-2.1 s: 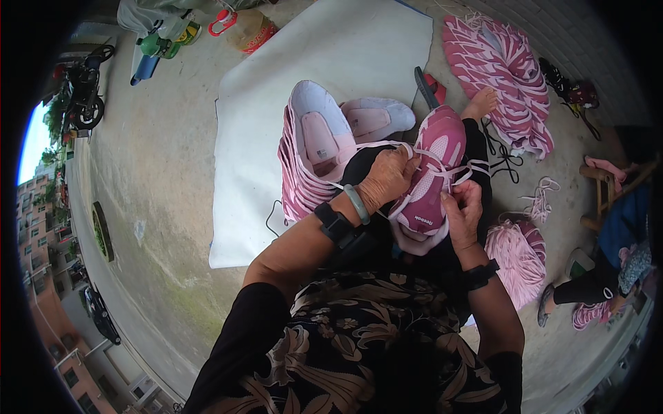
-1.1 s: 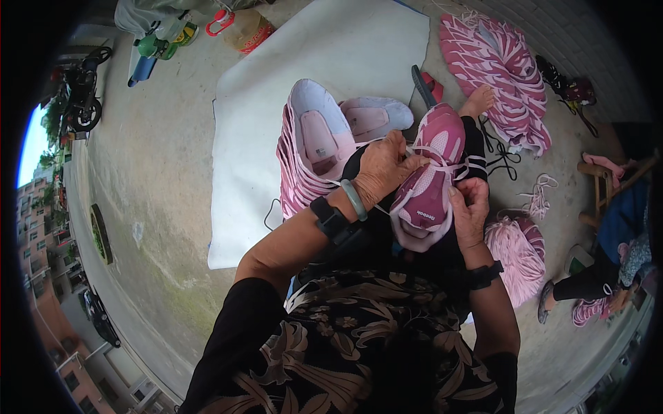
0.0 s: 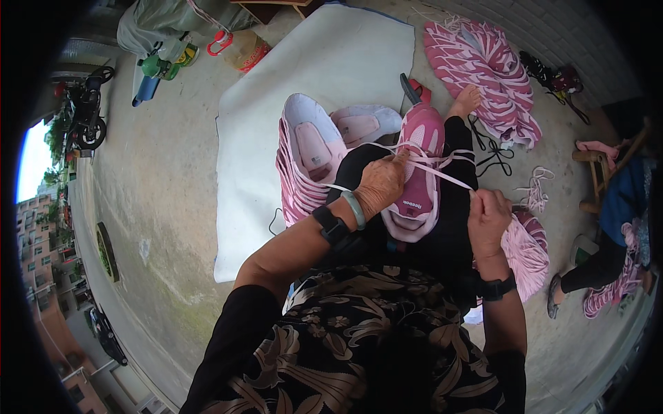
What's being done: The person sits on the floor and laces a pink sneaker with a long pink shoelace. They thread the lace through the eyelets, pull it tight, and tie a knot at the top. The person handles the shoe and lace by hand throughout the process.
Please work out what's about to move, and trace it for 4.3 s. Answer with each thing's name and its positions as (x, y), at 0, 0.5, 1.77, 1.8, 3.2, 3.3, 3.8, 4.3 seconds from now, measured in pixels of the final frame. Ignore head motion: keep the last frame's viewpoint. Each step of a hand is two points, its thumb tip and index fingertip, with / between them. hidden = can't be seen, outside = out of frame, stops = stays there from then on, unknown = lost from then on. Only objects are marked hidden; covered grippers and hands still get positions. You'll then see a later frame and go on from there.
left hand: (400, 171)/(403, 151) (399, 133)/(393, 119) (389, 178)/(401, 171) (385, 175)/(395, 169) (401, 154)/(406, 145) (401, 155)/(406, 146) (391, 157)/(395, 153) (397, 172)/(405, 164)
right hand: (479, 197)/(482, 199) (493, 236)/(502, 227) (427, 185)/(431, 163) (424, 183)/(428, 161) (514, 253)/(515, 258) (517, 258)/(517, 263) (454, 199)/(461, 194) (452, 221)/(451, 214)

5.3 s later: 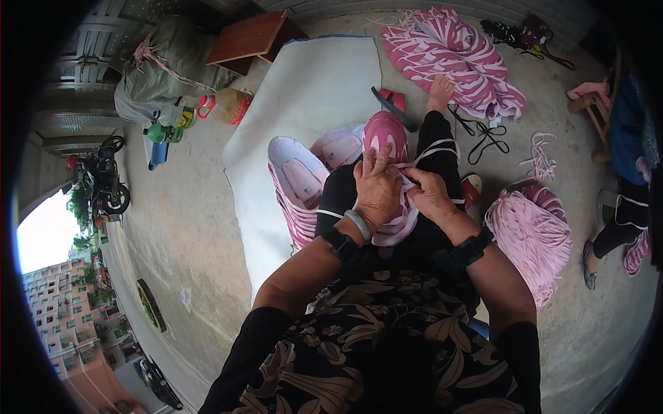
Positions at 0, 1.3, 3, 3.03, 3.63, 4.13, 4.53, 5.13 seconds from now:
pink sneaker: (392, 176) (394, 185) (397, 189) (396, 189) (391, 187) (395, 181) stops
long pink shoelace: (404, 169) (387, 172) (389, 179) (388, 179) (382, 177) (386, 171) stops
left hand: (395, 181)/(396, 170) (336, 196)/(337, 181) (336, 215)/(330, 218) (328, 219)/(322, 223) (297, 232)/(291, 236) (300, 192)/(295, 198) (227, 211)/(226, 211) (247, 192)/(252, 214)
right hand: (412, 187)/(404, 168) (411, 174)/(409, 167) (404, 167)/(406, 166) (404, 167)/(406, 166) (409, 185)/(408, 180) (456, 196)/(457, 194) (596, 232)/(596, 223) (521, 204)/(519, 217)

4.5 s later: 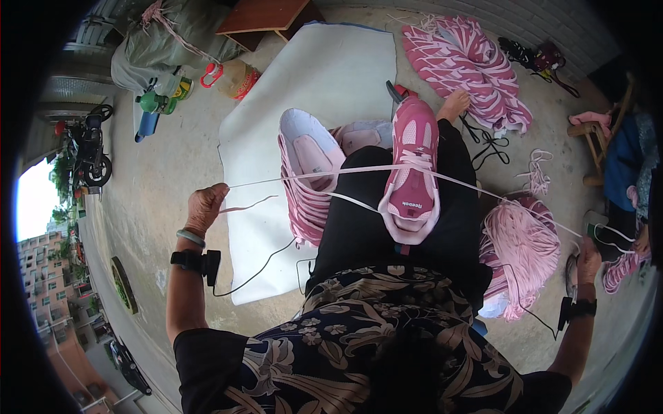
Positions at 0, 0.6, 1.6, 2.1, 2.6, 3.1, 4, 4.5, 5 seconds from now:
pink sneaker: (412, 178) (407, 179) (390, 178) (388, 178) (390, 180) (406, 180) (429, 182) (429, 182) (422, 169)
left hand: (226, 190)/(224, 189) (253, 170)/(255, 195) (361, 154)/(365, 167) (351, 156)/(356, 171) (369, 169)/(368, 170) (386, 162)/(385, 164) (401, 166)/(399, 165) (407, 167)/(393, 157) (403, 189)/(396, 167)
right hand: (585, 243)/(586, 235) (524, 211)/(521, 222) (430, 164)/(428, 168) (425, 164)/(424, 166) (422, 164)/(429, 166) (425, 178)/(435, 168) (450, 191)/(446, 174) (444, 192)/(445, 179) (410, 180)/(410, 172)

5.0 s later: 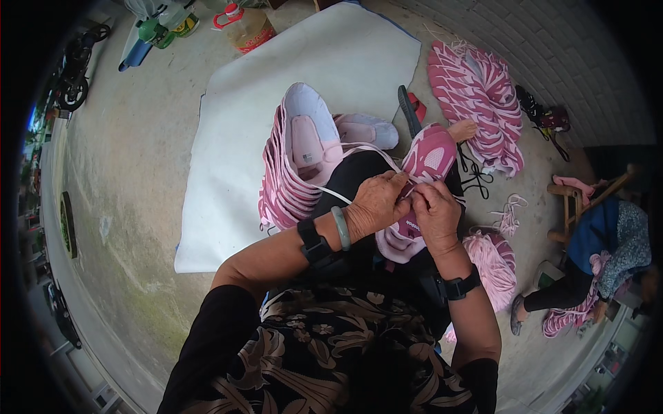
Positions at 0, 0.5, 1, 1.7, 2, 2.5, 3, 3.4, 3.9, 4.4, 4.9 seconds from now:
pink sneaker: (420, 184) (420, 180) (419, 193) (412, 192) (409, 193) (407, 192) (407, 186) (407, 184) (408, 192) (402, 190) (406, 195)
long pink shoelace: (412, 179) (416, 173) (424, 183) (428, 190) (425, 185) (418, 184) (432, 191) (430, 187) (423, 187) (408, 186) (417, 190)
left hand: (407, 201)/(406, 177) (404, 191)/(409, 172) (405, 196)/(404, 181) (409, 186)/(421, 174) (409, 168)/(420, 160) (390, 177)/(401, 161) (422, 196)/(424, 189) (418, 202)/(422, 191) (404, 197)/(406, 185) (196, 173)/(195, 168) (393, 192)/(386, 190)
right hand: (416, 195)/(419, 186) (413, 186)/(417, 187) (500, 299)/(498, 303) (443, 227)/(451, 210) (433, 218)/(439, 204) (490, 281)/(489, 281) (438, 235)/(454, 212) (425, 213)/(430, 190) (420, 220)/(448, 195) (430, 197)/(436, 184) (435, 206)/(436, 198)

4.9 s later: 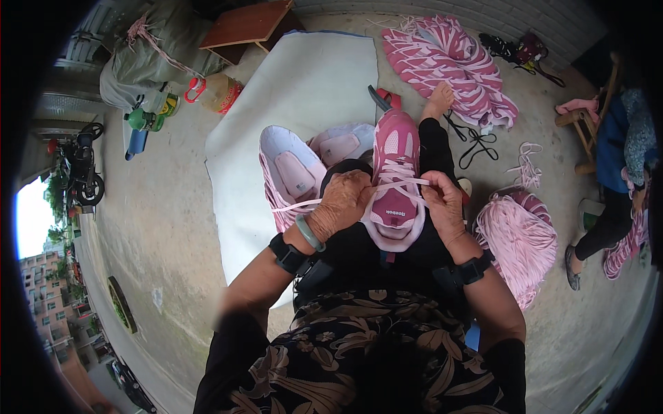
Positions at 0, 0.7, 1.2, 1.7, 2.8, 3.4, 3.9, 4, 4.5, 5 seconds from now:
left hand: (371, 189)/(366, 189) (320, 188)/(319, 197) (224, 198)/(222, 195) (261, 198)/(258, 219) (348, 173)/(347, 188) (355, 182)/(357, 188) (366, 173)/(368, 170) (370, 176)/(371, 170) (378, 176)/(375, 168) (382, 174)/(378, 168)
right hand: (424, 186)/(422, 178) (448, 202)/(451, 202) (566, 251)/(566, 245) (512, 230)/(506, 241) (422, 182)/(419, 184) (420, 183)/(422, 184) (418, 187)/(429, 190) (415, 195)/(432, 193) (425, 205)/(443, 205) (424, 205)/(444, 205)

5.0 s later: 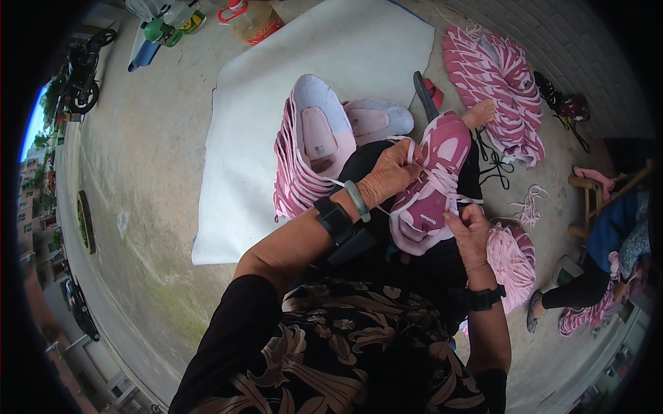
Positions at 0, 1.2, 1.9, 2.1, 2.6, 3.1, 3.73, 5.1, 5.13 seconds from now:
long pink shoelace: (441, 180) (426, 171) (443, 183) (443, 184) (441, 179) stops
left hand: (419, 170)/(419, 162) (412, 190)/(414, 177) (459, 247)/(460, 241) (454, 248)/(455, 244) (418, 198)/(424, 193) (428, 149)/(431, 153) (410, 194)/(419, 187) (425, 183)/(430, 176) (424, 178)/(429, 171)
right hand: (447, 214)/(465, 222) (424, 185)/(427, 184) (473, 251)/(476, 252) (465, 253)/(469, 253) (437, 215)/(448, 209) (444, 211)/(446, 199) (438, 207)/(444, 198) (440, 206)/(444, 206) (441, 208)/(447, 208)

